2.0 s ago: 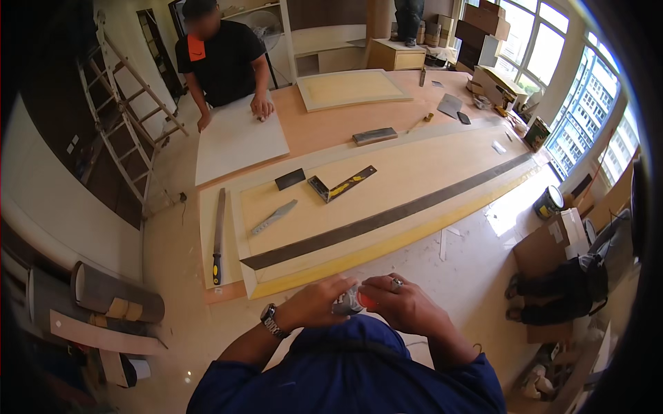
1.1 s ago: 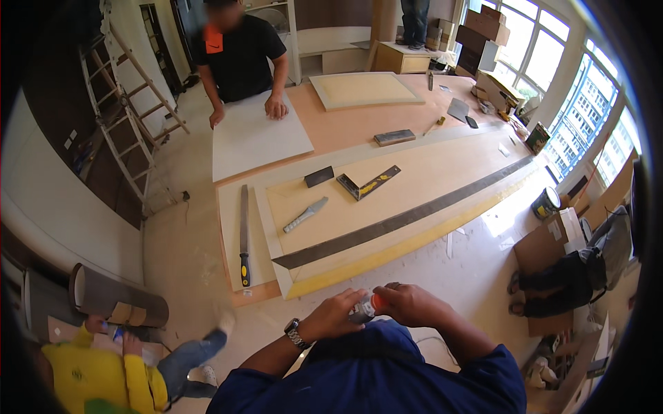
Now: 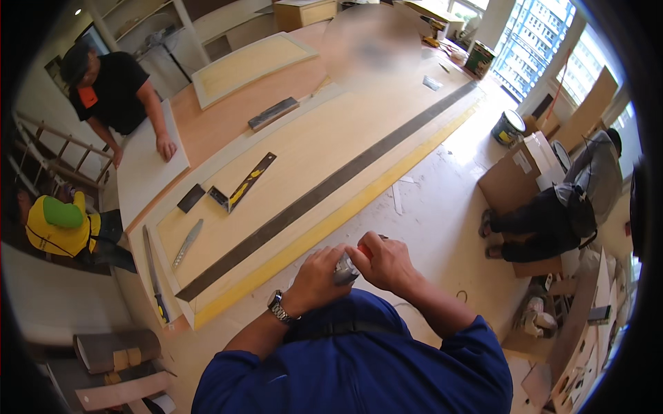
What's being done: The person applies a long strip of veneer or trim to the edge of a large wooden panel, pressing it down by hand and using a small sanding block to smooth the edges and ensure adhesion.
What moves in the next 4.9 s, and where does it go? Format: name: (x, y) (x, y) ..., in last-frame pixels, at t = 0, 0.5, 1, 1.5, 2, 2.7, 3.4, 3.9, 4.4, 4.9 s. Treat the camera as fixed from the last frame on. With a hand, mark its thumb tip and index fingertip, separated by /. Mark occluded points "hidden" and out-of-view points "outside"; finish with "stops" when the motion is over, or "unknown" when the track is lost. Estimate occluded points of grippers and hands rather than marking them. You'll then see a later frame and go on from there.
clear plastic bottle with orange cap: (347, 267) (349, 187) (294, 133) stops
long veneer strip, white with dark back: (347, 174) (347, 174) (347, 174) (347, 174) (347, 174) (338, 179) (346, 167) (339, 170) (334, 183) (357, 165)
left hand: (349, 282)/(348, 246) (352, 214)/(352, 179) (299, 139)/(276, 124) (303, 186)/(291, 178) (329, 196)/(315, 185) (331, 182)/(323, 180) (339, 165)/(327, 171) (319, 195)/(317, 200) (293, 208)/(298, 208) (274, 218)/(277, 213)
right hand: (350, 251)/(366, 249) (358, 183)/(370, 174) (421, 234)/(423, 244) (458, 258)/(459, 262) (435, 202)/(437, 209) (408, 145)/(410, 152) (412, 115)/(414, 126) (416, 113)/(414, 116) (416, 116)/(415, 118) (420, 113)/(424, 121)

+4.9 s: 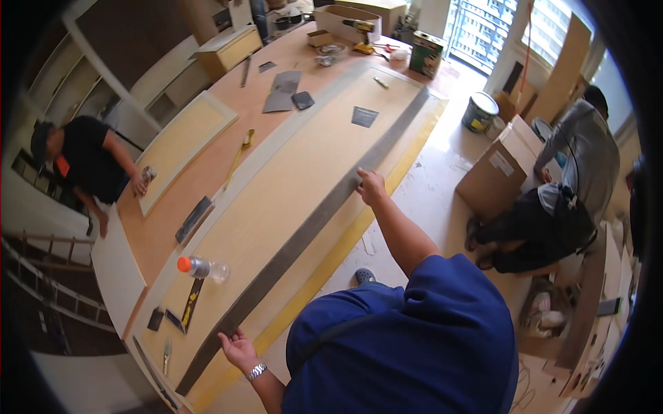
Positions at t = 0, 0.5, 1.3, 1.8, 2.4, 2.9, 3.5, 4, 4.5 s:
long veneer strip, white with dark back: (300, 240) (325, 205) (383, 313) (390, 312) (418, 219) (355, 242) (436, 132) (436, 126) (434, 125)
left hand: (217, 335)/(220, 328) (166, 379)/(166, 367) outside outside outside unknown
right hand: (358, 167)/(368, 169) (399, 102)/(399, 110) (463, 93)/(453, 92) (463, 115)/(460, 109) (467, 110)/(465, 109) (460, 113)/(462, 115) (445, 115)/(449, 117) stops

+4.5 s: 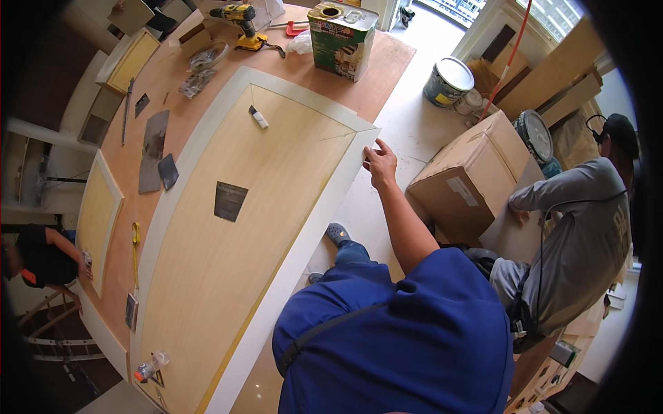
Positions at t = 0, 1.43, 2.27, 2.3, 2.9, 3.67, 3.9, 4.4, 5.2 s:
right hand: (365, 146)/(374, 139) (365, 147)/(374, 140) (365, 145)/(375, 139) (365, 145)/(375, 140) (369, 137)/(379, 136) (363, 132)/(382, 136) (363, 132)/(383, 136) (369, 136)/(379, 136) (375, 128)/(379, 137)

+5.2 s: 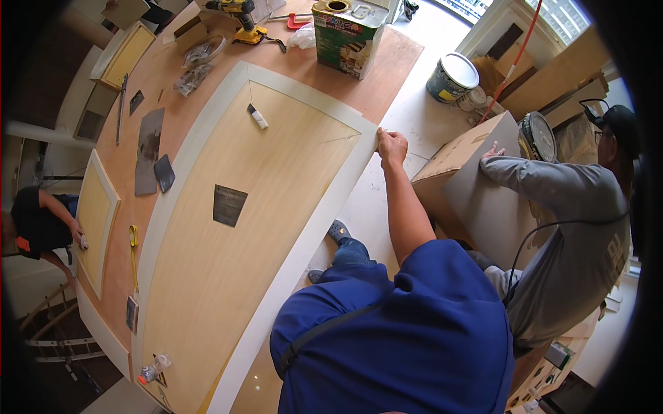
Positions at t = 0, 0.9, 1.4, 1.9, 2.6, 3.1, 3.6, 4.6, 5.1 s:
long veneer strip, white with dark back: (266, 308) (267, 311) (267, 313) (266, 323) (226, 374) (204, 413) outside (217, 381) (213, 389)
right hand: (380, 129)/(384, 137) (381, 151)/(374, 122) (374, 139)/(371, 129) (335, 199)/(324, 167) (247, 388)/(198, 366) (224, 410)/(185, 401) (213, 406)/(192, 400) (220, 396)/(205, 390) (221, 391)/(207, 386)

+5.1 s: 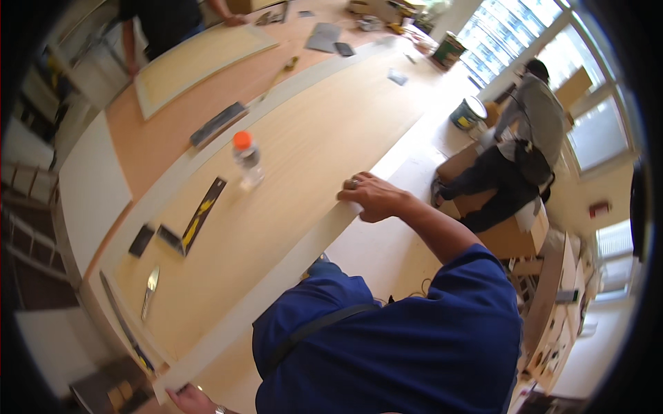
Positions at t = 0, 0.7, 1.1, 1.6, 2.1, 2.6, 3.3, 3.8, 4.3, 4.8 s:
long veneer strip, white with dark back: (347, 210) (321, 237) stops
left hand: (171, 384)/(164, 376) (193, 366)/(195, 362) stops
right hand: (364, 210)/(344, 199) (370, 200)/(350, 190) (371, 203)/(350, 191) (374, 203)/(353, 189) (373, 206)/(352, 192) (369, 210)/(349, 194) stops

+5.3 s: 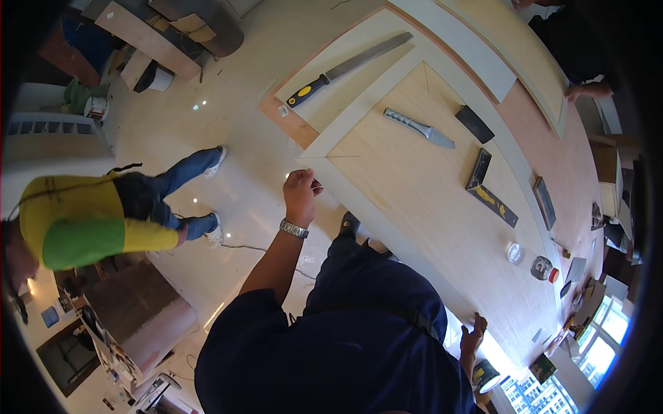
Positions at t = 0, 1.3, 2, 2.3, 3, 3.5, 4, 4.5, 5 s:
left hand: (310, 169)/(311, 174) (363, 214)/(367, 206) (404, 265)/(418, 257) (407, 272)/(427, 260) (412, 277)/(426, 264) (396, 260)/(401, 231) (359, 211)/(349, 177) (349, 201)/(336, 167) (303, 168)/(292, 166)
right hand: (463, 330)/(477, 313) (462, 323)/(474, 310) (456, 323)/(471, 312) (456, 331)/(477, 325) (445, 321)/(469, 315) (440, 307)/(463, 295) stops

